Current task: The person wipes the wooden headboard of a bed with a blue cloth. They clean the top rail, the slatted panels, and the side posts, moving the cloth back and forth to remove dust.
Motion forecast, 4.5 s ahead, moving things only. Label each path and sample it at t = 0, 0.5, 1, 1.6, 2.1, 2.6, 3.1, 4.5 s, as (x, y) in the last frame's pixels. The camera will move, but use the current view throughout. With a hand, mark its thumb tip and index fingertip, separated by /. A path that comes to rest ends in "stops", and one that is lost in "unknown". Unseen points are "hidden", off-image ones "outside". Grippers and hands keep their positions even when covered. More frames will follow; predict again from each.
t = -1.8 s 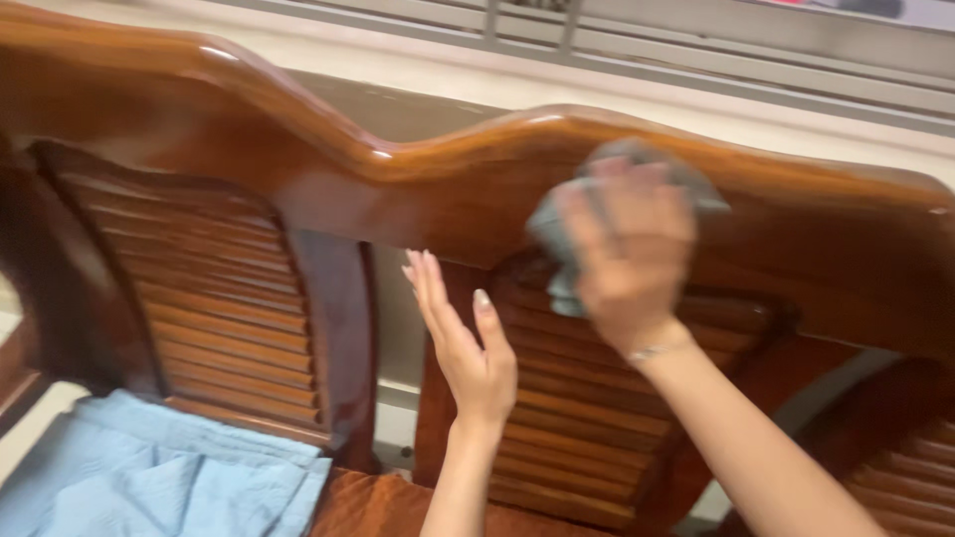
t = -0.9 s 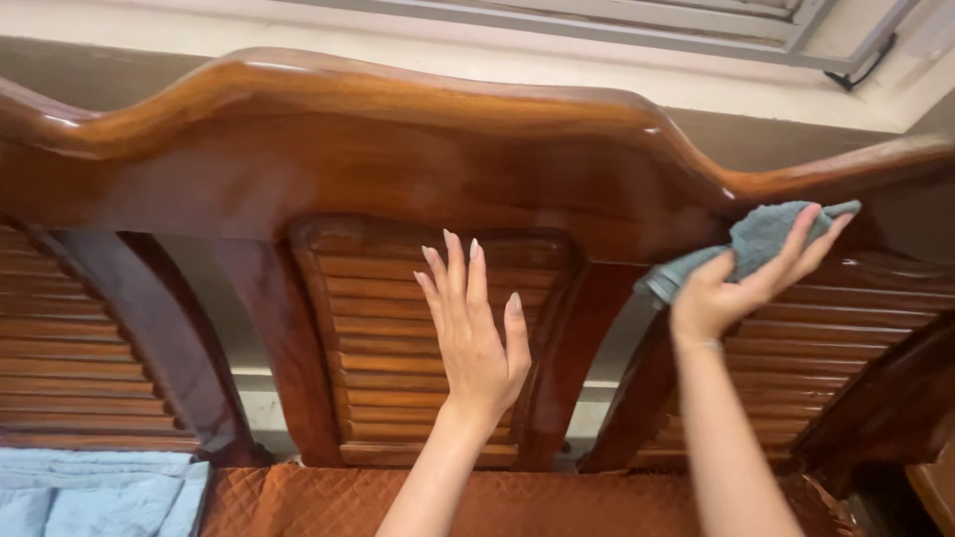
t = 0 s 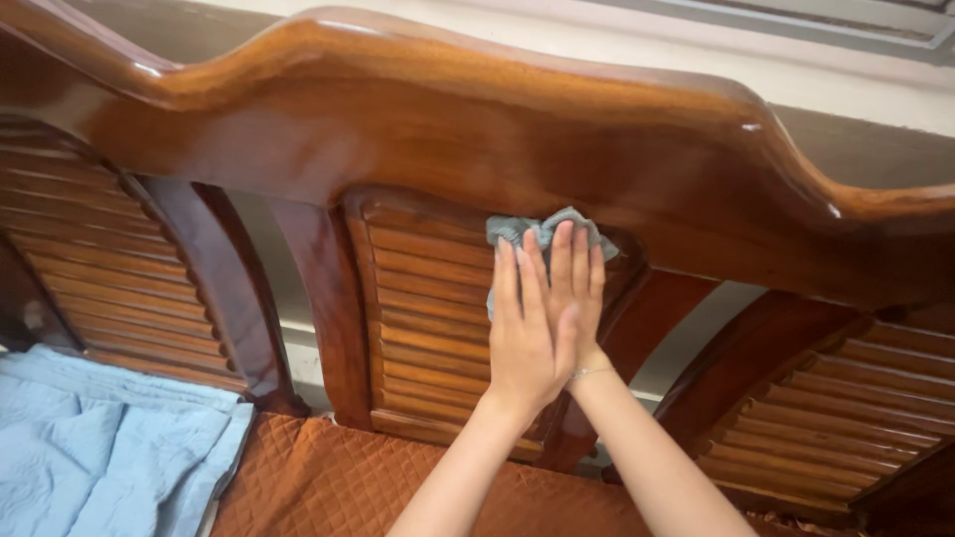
small blue-gray cloth: (548, 246) (584, 262) (587, 270) (493, 246) (401, 256) (568, 293) (396, 264) (436, 298)
left hand: (572, 309)/(522, 254) (583, 296)/(618, 271) (589, 292)/(614, 263) (507, 268)/(515, 233) (428, 263)/(390, 236) (593, 325)/(594, 294) (403, 279)/(415, 256) (452, 324)/(455, 292)
right hand: (519, 272)/(531, 231) (634, 323)/(655, 287) (614, 334)/(649, 295) (606, 336)/(667, 304) (617, 338)/(680, 307) (601, 334)/(645, 296) (611, 339)/(635, 302) (569, 363)/(581, 328)

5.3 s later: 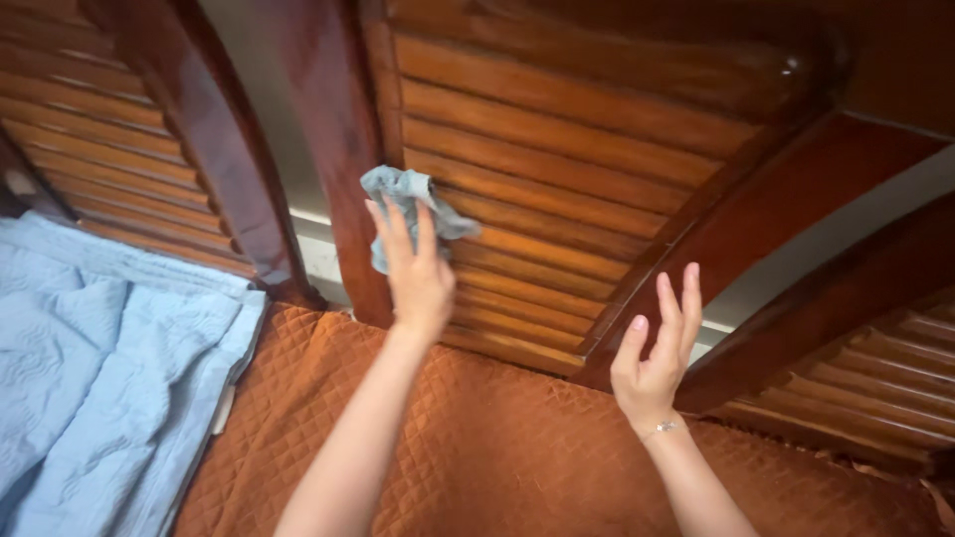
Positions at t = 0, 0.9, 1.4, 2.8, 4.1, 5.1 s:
small blue-gray cloth: (413, 213) (416, 256) (541, 324) (447, 361) (506, 152) outside
left hand: (428, 253)/(424, 202) (415, 283)/(446, 259) (540, 361)/(568, 342) (414, 344)/(406, 352) (441, 96)/(494, 108) outside/(45, 15)
right hand: (643, 317)/(663, 277) (621, 325)/(638, 287) (590, 326)/(603, 286) (547, 433)/(535, 404) (426, 224)/(491, 177) outside

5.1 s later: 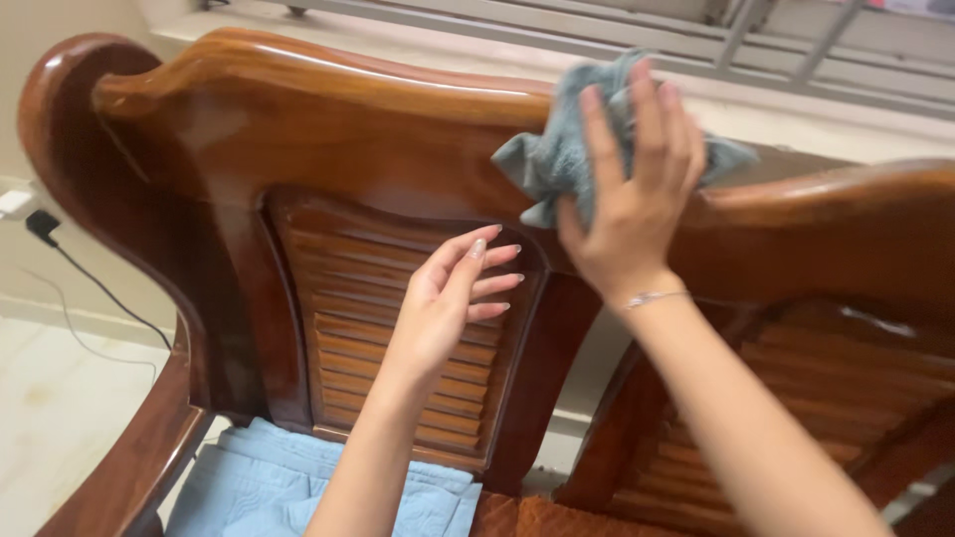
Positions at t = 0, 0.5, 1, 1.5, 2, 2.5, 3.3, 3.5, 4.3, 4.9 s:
small blue-gray cloth: (604, 142) (611, 128) (610, 108) (641, 121) (677, 153) (541, 128) (465, 120) (374, 130) (326, 172) (408, 156)
left hand: (474, 247)/(494, 231) (464, 267)/(477, 246) (668, 148)/(642, 88) (679, 123)/(639, 67) (585, 112)/(561, 66) (452, 116)/(414, 58) (376, 154)/(314, 101) (342, 174)/(276, 127) (247, 203)/(203, 169) (320, 222)/(268, 174)
right hand: (575, 193)/(594, 119) (615, 136)/(636, 87) (601, 136)/(624, 68) (640, 156)/(648, 106) (684, 164)/(696, 121) (530, 182)/(524, 78) (423, 125)/(431, 85) (348, 166)/(368, 141) (319, 212)/(281, 168) (385, 188)/(360, 149)

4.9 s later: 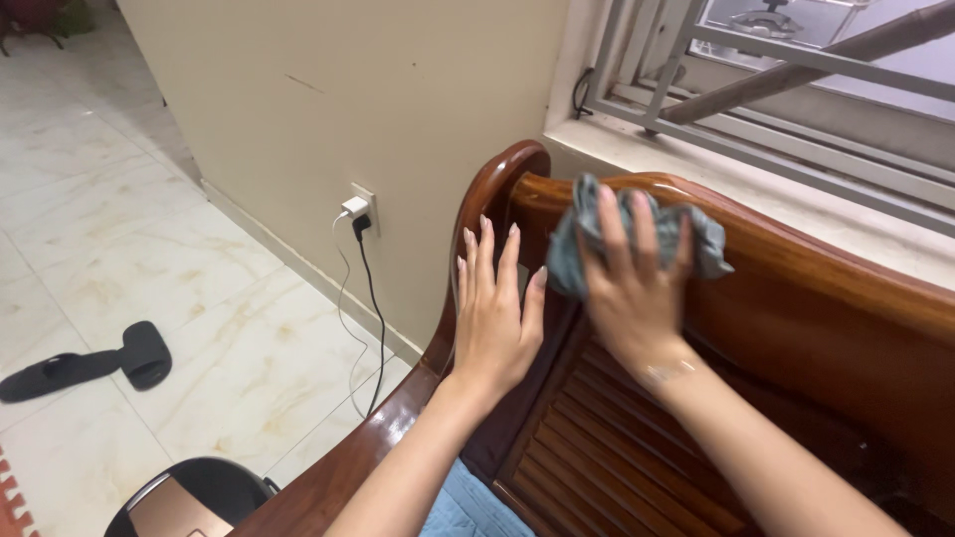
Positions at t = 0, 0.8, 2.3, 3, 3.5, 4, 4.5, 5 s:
small blue-gray cloth: (627, 242) (734, 279) outside (765, 465) (744, 468) (739, 470) (766, 424) (713, 469)
left hand: (541, 278)/(513, 227) (655, 284)/(629, 221) (854, 402)/(826, 321) (729, 476)/(734, 409) (710, 459)/(690, 396) (689, 450)/(662, 391) (692, 464)/(670, 404) (634, 508)/(631, 473)
right hand: (591, 263)/(587, 225) (677, 293)/(676, 263) (848, 380)/(928, 345) (725, 466)/(732, 469) (695, 461)/(701, 458) (692, 470)/(710, 436) (733, 430)/(738, 393) (685, 485)/(717, 454)

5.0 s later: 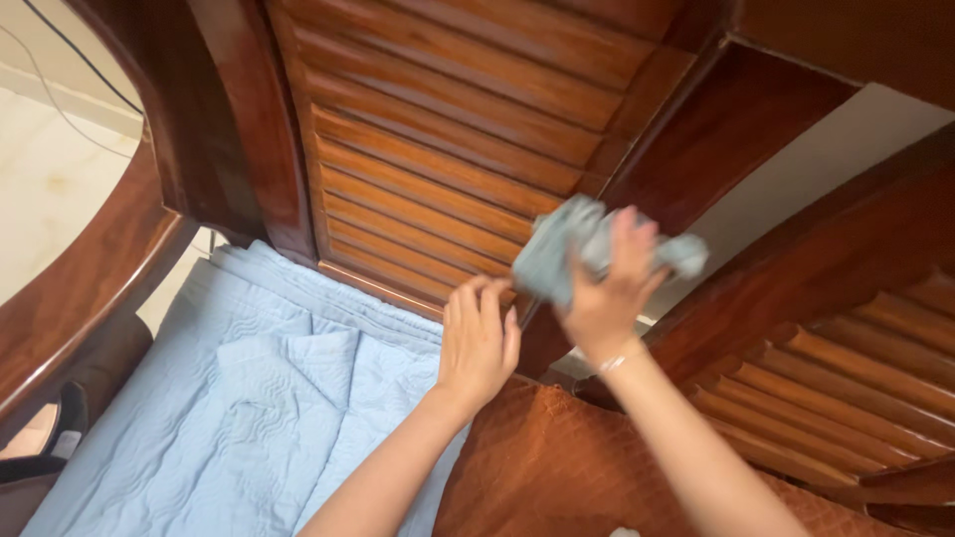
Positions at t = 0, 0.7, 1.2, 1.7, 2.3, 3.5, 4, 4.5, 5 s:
small blue-gray cloth: (589, 251) (510, 350) (460, 309) (375, 260) (375, 259) (384, 261) (390, 256) (414, 270) (526, 338)
left hand: (509, 318)/(500, 283) (450, 347)/(439, 316) (416, 343)/(403, 311) (370, 320)/(334, 283) (351, 314)/(305, 279) (371, 309)/(323, 281) (370, 302)/(326, 279) (381, 317)/(344, 294) (447, 335)/(429, 328)
right hand: (562, 275)/(593, 233) (502, 356)/(507, 357) (465, 332)/(469, 321) (372, 301)/(364, 270) (375, 295)/(368, 268) (383, 299)/(374, 265) (382, 293)/(383, 262) (407, 310)/(412, 286) (524, 363)/(521, 343)

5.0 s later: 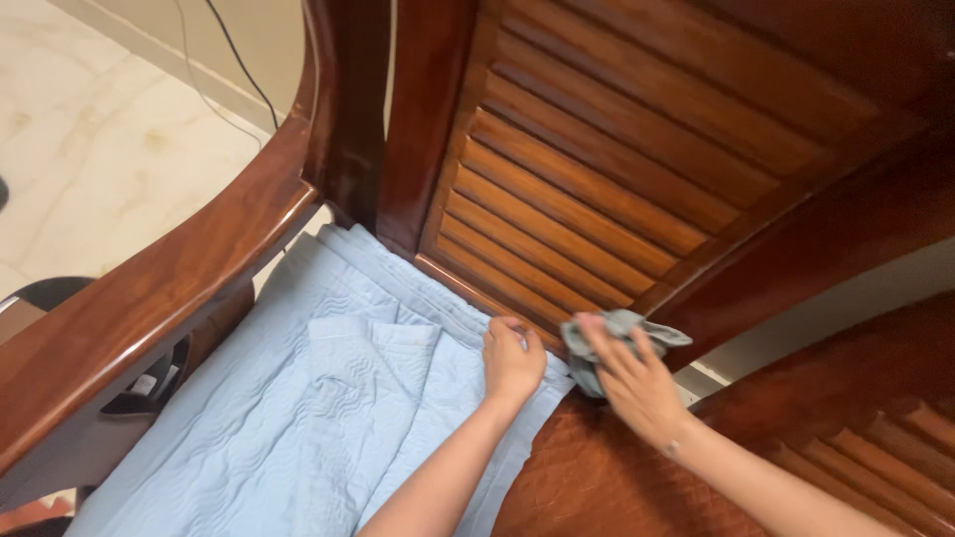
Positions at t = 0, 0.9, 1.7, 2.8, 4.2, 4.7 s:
small blue-gray cloth: (615, 346) (624, 347) (704, 296) (845, 206) outside outside
left hand: (529, 331)/(511, 321) (576, 347)/(559, 339) (604, 333)/(593, 324) (705, 300)/(681, 262) outside (681, 85)/outside
right hand: (610, 371)/(608, 351) (624, 381)/(613, 351) (730, 335)/(735, 328) (885, 264)/(872, 221) (947, 158)/outside (653, 53)/outside

